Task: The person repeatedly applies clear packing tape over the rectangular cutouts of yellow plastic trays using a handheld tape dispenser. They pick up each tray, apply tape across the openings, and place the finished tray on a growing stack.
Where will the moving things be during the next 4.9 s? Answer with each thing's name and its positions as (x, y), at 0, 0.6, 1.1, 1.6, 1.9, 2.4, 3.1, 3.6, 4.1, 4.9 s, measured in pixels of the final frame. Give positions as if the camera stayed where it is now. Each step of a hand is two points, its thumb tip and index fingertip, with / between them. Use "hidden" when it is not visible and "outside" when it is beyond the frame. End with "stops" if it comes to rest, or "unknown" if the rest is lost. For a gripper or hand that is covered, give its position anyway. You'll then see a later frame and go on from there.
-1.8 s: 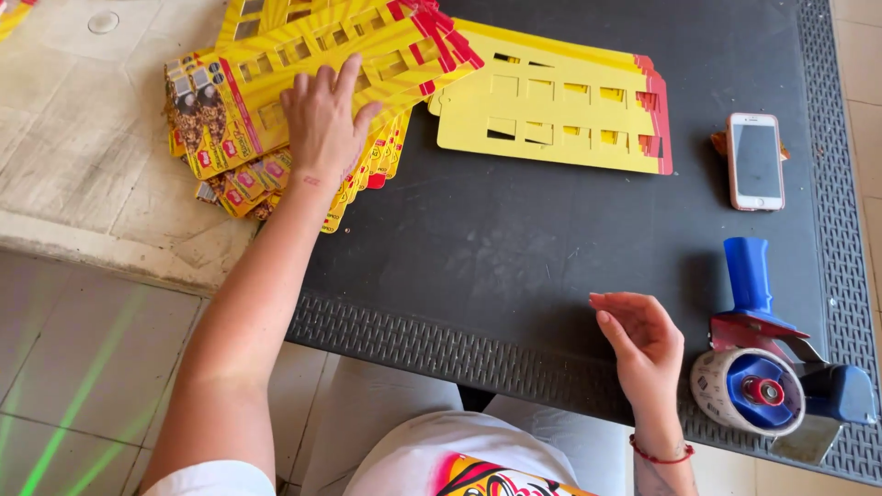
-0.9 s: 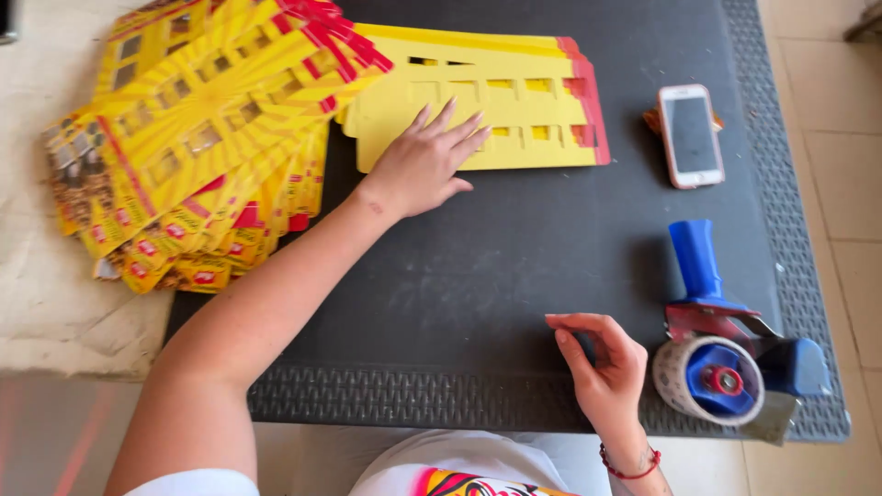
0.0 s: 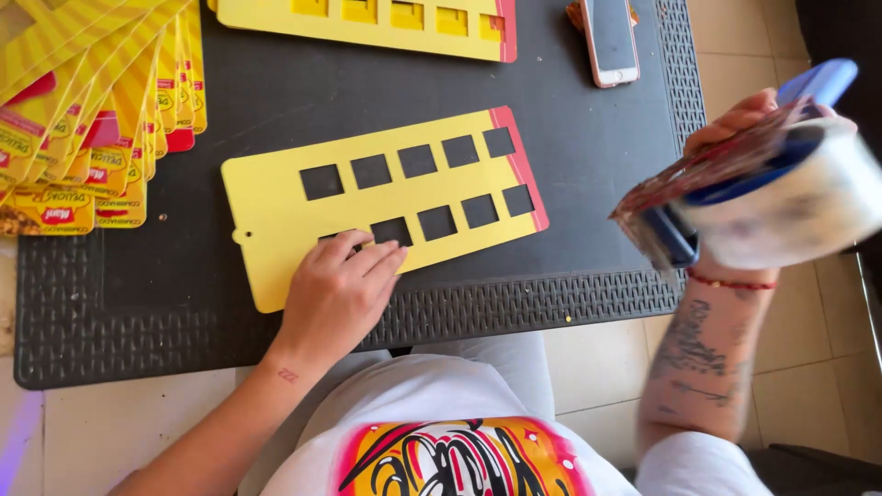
blue and red tape dispenser: (751, 179) (633, 208) (669, 200) (648, 97) (619, 100) (602, 97) (591, 97) (575, 96) (568, 96) (556, 101)
left hand: (391, 271)/(400, 254) (470, 248)/(491, 219) (366, 200)/(382, 195) (287, 186)/(299, 194) (291, 179)/(300, 203) (293, 180)/(296, 210) (267, 188)/(275, 211) (271, 190)/(273, 206) (270, 192)/(260, 185) (373, 244)/(336, 172)
right hand: (775, 140)/(754, 126) (679, 171)/(678, 111) (741, 169)/(732, 128) (695, 65)/(679, 41) (674, 89)/(650, 58) (682, 86)/(632, 51) (672, 88)/(611, 51) (647, 61)/(607, 47) (638, 57)/(616, 54) (638, 57)/(602, 64)

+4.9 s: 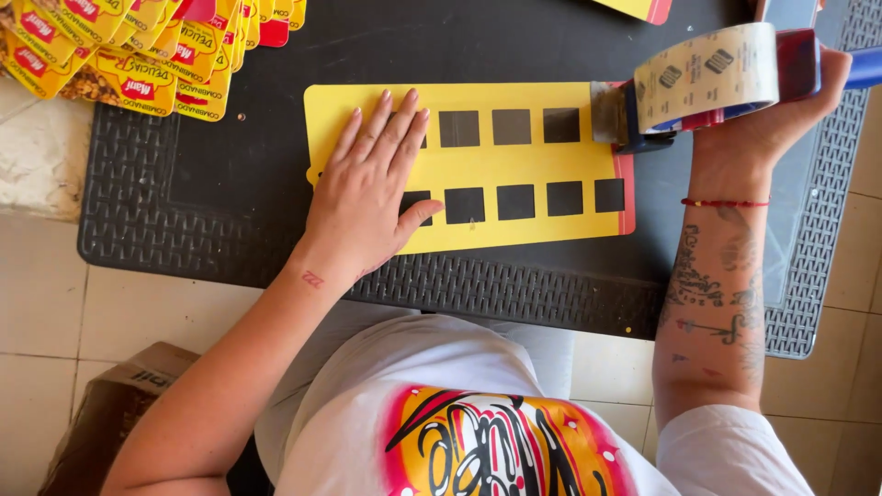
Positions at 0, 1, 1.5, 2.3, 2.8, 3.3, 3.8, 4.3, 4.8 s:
yellow tray with rectangular cutouts: (474, 165) (474, 165) (474, 165) (520, 192) (496, 207) (458, 129) (484, 164) stops
blue and red tape dispenser: (714, 90) (723, 103) (832, 112) (816, 283) (816, 283) (728, 249) (844, 230) (829, 265) (789, 287)
left hand: (448, 202)/(429, 112) (443, 204)/(426, 114) (450, 187)/(426, 115) (704, 115)/(685, 108) (759, 55)/(668, 91) (648, 69)/(621, 75) (616, 237)/(610, 153) (549, 254)/(534, 187) (631, 243)/(654, 215)
right hand: (834, 57)/(775, 55) (831, 28)/(841, 15) outside (713, 109)/(712, 135) (732, 107)/(736, 91) (679, 178)/(740, 190) outside/(856, 122) (862, 155)/(832, 130) (820, 190)/(809, 149)

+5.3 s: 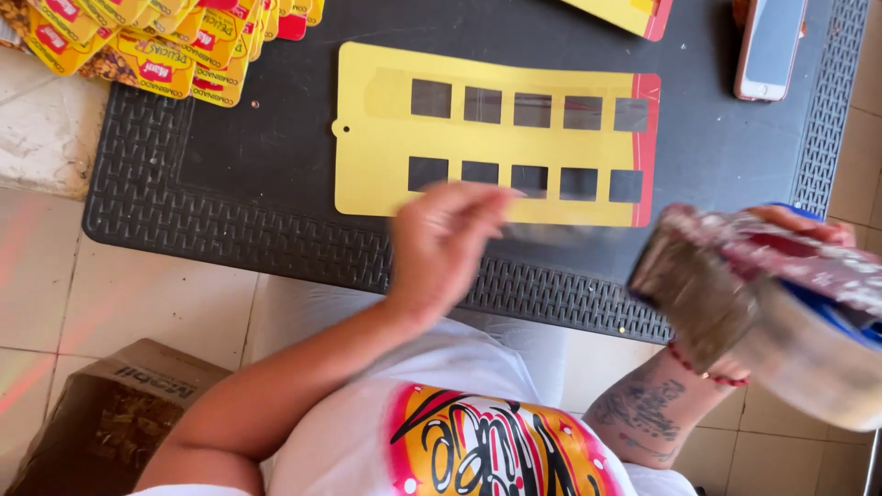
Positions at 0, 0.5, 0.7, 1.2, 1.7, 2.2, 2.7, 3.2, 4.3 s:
blue and red tape dispenser: (772, 289) (783, 206) (755, 186) (749, 166) (794, 151) (739, 135) (732, 135) (728, 134) (782, 156)
left hand: (508, 202)/(516, 197) (389, 160)/(393, 156) (390, 154)/(389, 161) (386, 155)/(382, 172) (392, 160)/(383, 170) (394, 167)/(383, 177) (392, 159)/(376, 176) (390, 148)/(380, 165) (437, 132)/(410, 129)
right hand: (846, 285)/(841, 244) outside/(877, 151) (876, 172)/(830, 142) (866, 149)/(818, 133) outside/(853, 113) (843, 103)/(789, 91) (836, 110)/(792, 92) (836, 115)/(776, 89) (861, 146)/(834, 128)

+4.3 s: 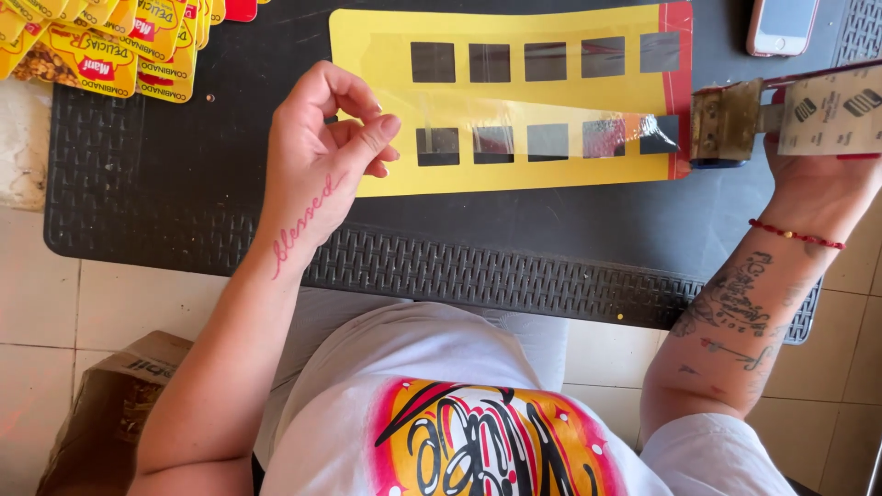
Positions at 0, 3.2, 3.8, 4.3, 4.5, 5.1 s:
blue and red tape dispenser: (797, 117) (761, 110) (813, 115) (770, 146) (802, 139) (791, 237)
left hand: (400, 119)/(369, 117) (568, 219)/(598, 129) (562, 235)/(595, 144) (560, 238)/(589, 149) (559, 235)/(589, 148) (625, 64)/outside
right hand: outside/(858, 81) outside/(875, 83) outside (863, 76)/outside outside (759, 142)/(817, 137)

